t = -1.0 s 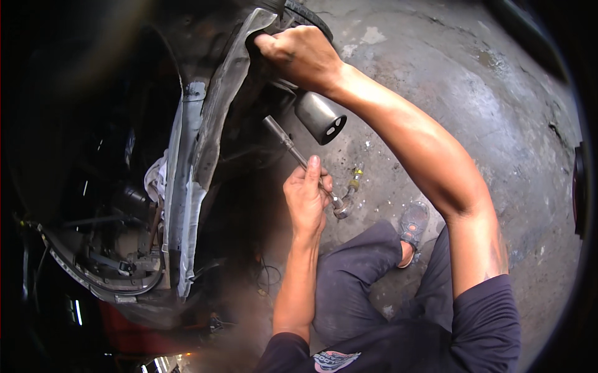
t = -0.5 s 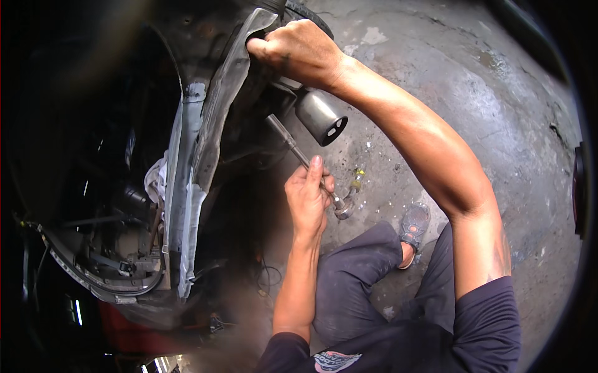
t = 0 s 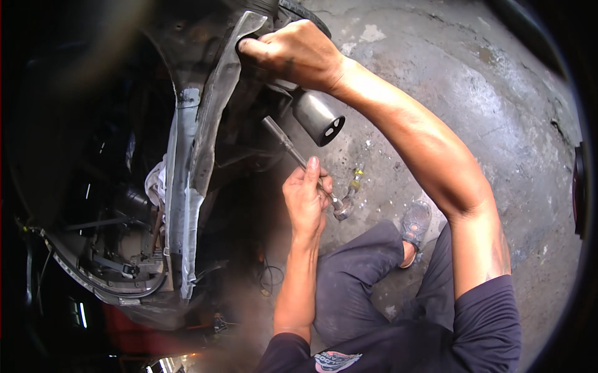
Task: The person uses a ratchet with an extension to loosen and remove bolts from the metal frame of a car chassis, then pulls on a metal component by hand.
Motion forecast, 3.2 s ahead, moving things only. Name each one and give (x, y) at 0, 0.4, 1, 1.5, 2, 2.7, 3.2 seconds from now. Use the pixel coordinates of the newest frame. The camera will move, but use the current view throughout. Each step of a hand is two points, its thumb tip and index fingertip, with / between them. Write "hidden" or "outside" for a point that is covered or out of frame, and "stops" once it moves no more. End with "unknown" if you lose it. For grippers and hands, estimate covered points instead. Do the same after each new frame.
ratchet with extension and socket: (313, 173) (315, 175) (304, 174) (314, 171) (354, 187) (379, 224) (418, 210)
left hand: (312, 157)/(323, 173) (306, 158)/(322, 174) (298, 159)/(314, 174) (308, 155)/(325, 171) (348, 165)/(359, 176) (331, 237)/(336, 227) (399, 241)/(401, 234)
right hand: (263, 55)/(256, 50) (336, 88)/(330, 84) (269, 56)/(270, 51) (303, 70)/(305, 67) (373, 183)/(358, 189) (372, 204)/(367, 208) (410, 218)/(414, 220)

